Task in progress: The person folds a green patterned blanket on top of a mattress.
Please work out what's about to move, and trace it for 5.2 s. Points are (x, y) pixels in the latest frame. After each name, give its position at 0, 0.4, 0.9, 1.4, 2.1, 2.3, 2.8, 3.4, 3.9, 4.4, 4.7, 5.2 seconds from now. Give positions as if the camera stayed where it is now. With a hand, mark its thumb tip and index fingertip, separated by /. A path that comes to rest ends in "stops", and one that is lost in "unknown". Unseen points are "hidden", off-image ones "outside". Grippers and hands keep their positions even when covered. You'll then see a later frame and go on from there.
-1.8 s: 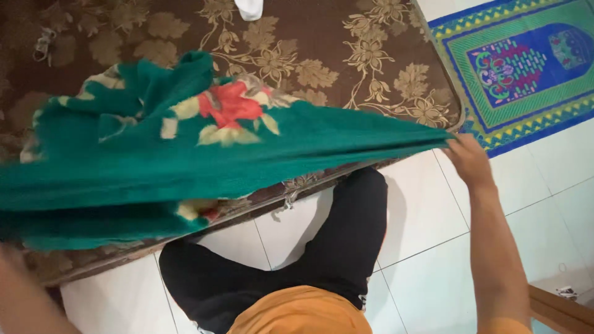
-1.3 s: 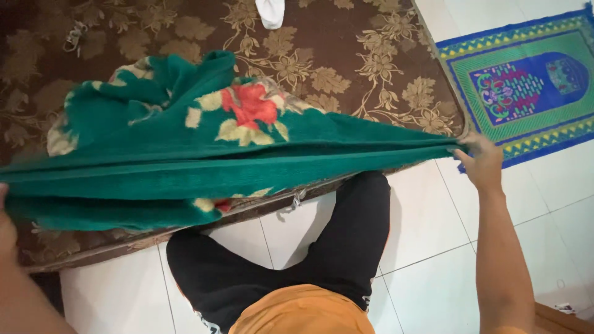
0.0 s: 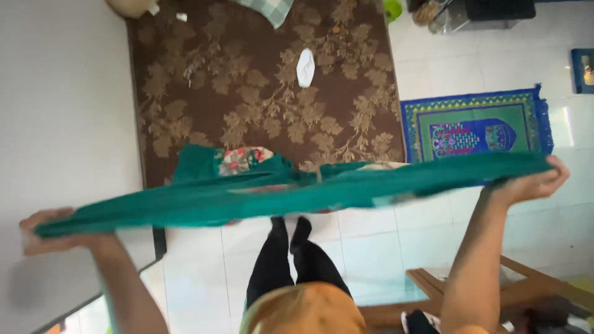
green floral blanket: (288, 193) (270, 176) (287, 142) (307, 164) (291, 138) (291, 131) (291, 136) (292, 135) (290, 136) (286, 135) stops
left hand: (38, 251)/(45, 219) outside outside/(19, 194) (20, 184)/(66, 198) (277, 67)/(282, 98) (265, 69)/(276, 98) (261, 64)/(278, 69) (255, 87)/(277, 104) (220, 87)/(243, 107) (198, 93)/(233, 108) (183, 97)/(224, 109) (159, 99)/(197, 114)
right hand: (559, 176)/(549, 166) (591, 147)/(573, 143) (572, 107)/(561, 110) (578, 135)/(567, 133) (303, 83)/(299, 79) (295, 79)/(304, 59) (292, 92)/(289, 82) (300, 121)/(316, 101) (336, 131)/(342, 108) (351, 130)/(351, 106) (340, 127)/(352, 112) (396, 136)/(373, 111)

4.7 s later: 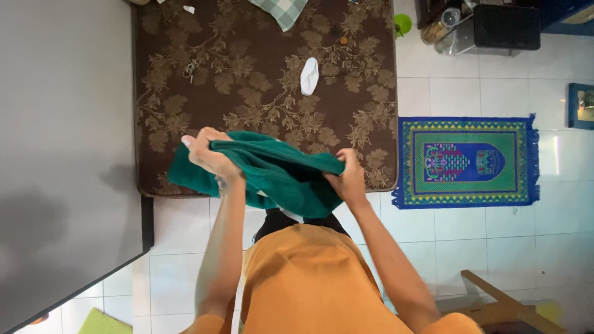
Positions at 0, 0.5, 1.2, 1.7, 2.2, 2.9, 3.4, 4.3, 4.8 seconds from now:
green floral blanket: (277, 174) (278, 172) (269, 163) (280, 165) (272, 163) (274, 159) (293, 161) (298, 159) (294, 101)
left hand: (185, 142)/(222, 149) (161, 138)/(196, 149) (150, 125)/(184, 144) (158, 132)/(191, 149) (147, 133)/(179, 149) (144, 112)/(172, 138) (205, 126)/(218, 140) (222, 192)/(229, 176) (225, 68)/(218, 54)
right hand: (332, 164)/(344, 153) (382, 183)/(363, 155) (362, 167)/(368, 160) (377, 162)/(370, 151) (362, 193)/(356, 161) (344, 161)/(345, 152) (364, 160)/(367, 148) (372, 133)/(370, 132) (412, 79)/(409, 77)

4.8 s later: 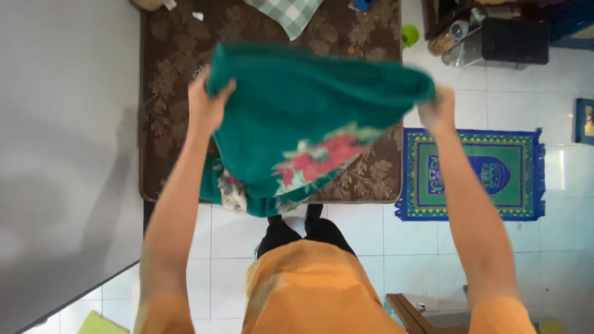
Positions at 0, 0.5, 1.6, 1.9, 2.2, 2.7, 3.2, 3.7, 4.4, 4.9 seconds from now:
green floral blanket: (302, 116) (289, 6) (260, 137) (259, 141) (260, 146) (268, 153) (310, 165) (331, 164) (373, 138) (381, 134)
right hand: (420, 96)/(417, 94) outside (345, 153)/(343, 145) (345, 153)/(345, 150) (346, 167)/(346, 165) (359, 178)/(358, 175) (403, 168)/(397, 163) (421, 149)/(419, 147) (442, 102)/(440, 101) (441, 93)/(439, 95)

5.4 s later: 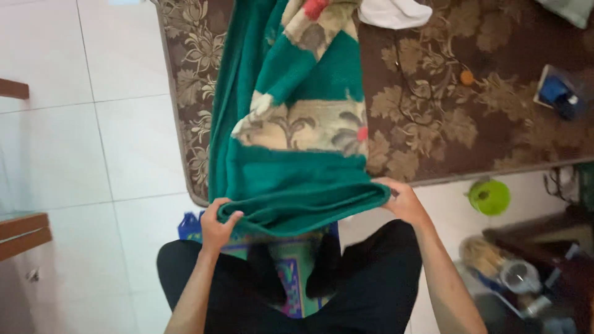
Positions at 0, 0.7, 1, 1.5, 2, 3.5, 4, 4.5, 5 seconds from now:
green floral blanket: (292, 121) (295, 142) (291, 136) (290, 130) (289, 131) (295, 141) (296, 131) (295, 130) (294, 135)
left hand: (236, 210)/(225, 200) (217, 196)/(218, 197) (216, 178)/(220, 187) (272, 188)/(266, 168) (271, 208)/(257, 183) (264, 108)/(248, 102) (222, 97)/(208, 97) (251, 70)/(250, 76) (312, 128)/(290, 96)
right hand: (372, 202)/(372, 186) (373, 212)/(374, 212) (372, 175)/(374, 178) (348, 153)/(359, 144) (333, 193)/(338, 171) (361, 221)/(340, 197) stops

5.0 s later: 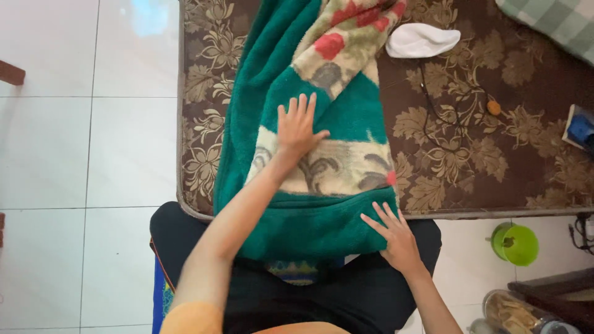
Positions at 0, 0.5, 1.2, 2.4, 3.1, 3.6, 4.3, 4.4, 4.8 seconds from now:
green floral blanket: (311, 139) (311, 135) (306, 150) (310, 109) (312, 84) (312, 94) (309, 117) (311, 114) (300, 110)
left hand: (331, 134)/(311, 94) (246, 76)/(234, 81) (266, 218)/(251, 185) (237, 133)/(236, 124) (260, 179)/(273, 133) (259, 202)/(274, 151) (313, 187)/(307, 171) stops
right hand: (379, 250)/(360, 215) (379, 246)/(359, 214) (373, 249)/(361, 216) (358, 142)/(361, 123) (352, 200)/(354, 153) (367, 196)/(355, 169) (364, 165)/(362, 157) (365, 101)/(363, 100) (330, 34)/(348, 35)

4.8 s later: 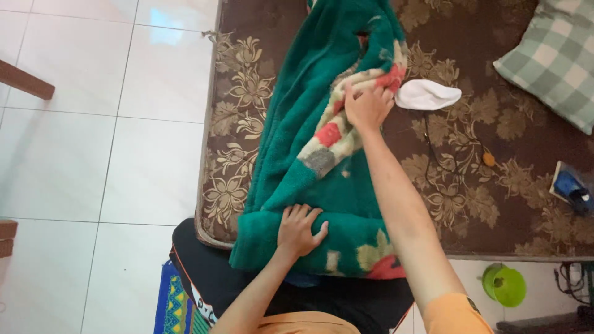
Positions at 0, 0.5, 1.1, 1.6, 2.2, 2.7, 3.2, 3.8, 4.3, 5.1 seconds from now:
green floral blanket: (320, 153) (321, 148) (321, 150) (320, 153) (324, 156) (324, 163) (332, 175) (334, 179) (333, 175) (337, 145)
left hand: (326, 224)/(320, 210) (325, 223)/(317, 209) (294, 179)/(280, 171) (271, 165)/(269, 169) (281, 167)/(269, 161) (288, 177)/(276, 167) (271, 174)/(261, 166) (297, 281)/(295, 249) (298, 272)/(297, 222) (313, 221)/(302, 180)
right hand: (351, 88)/(367, 90) (266, 118)/(275, 99) (351, 61)/(348, 63) (349, 102)/(364, 89) (390, 141)/(398, 141) (346, 111)/(353, 101) (354, 293)/(360, 278) (352, 255)/(357, 235) (367, 272)/(367, 234) (380, 219)/(389, 186)

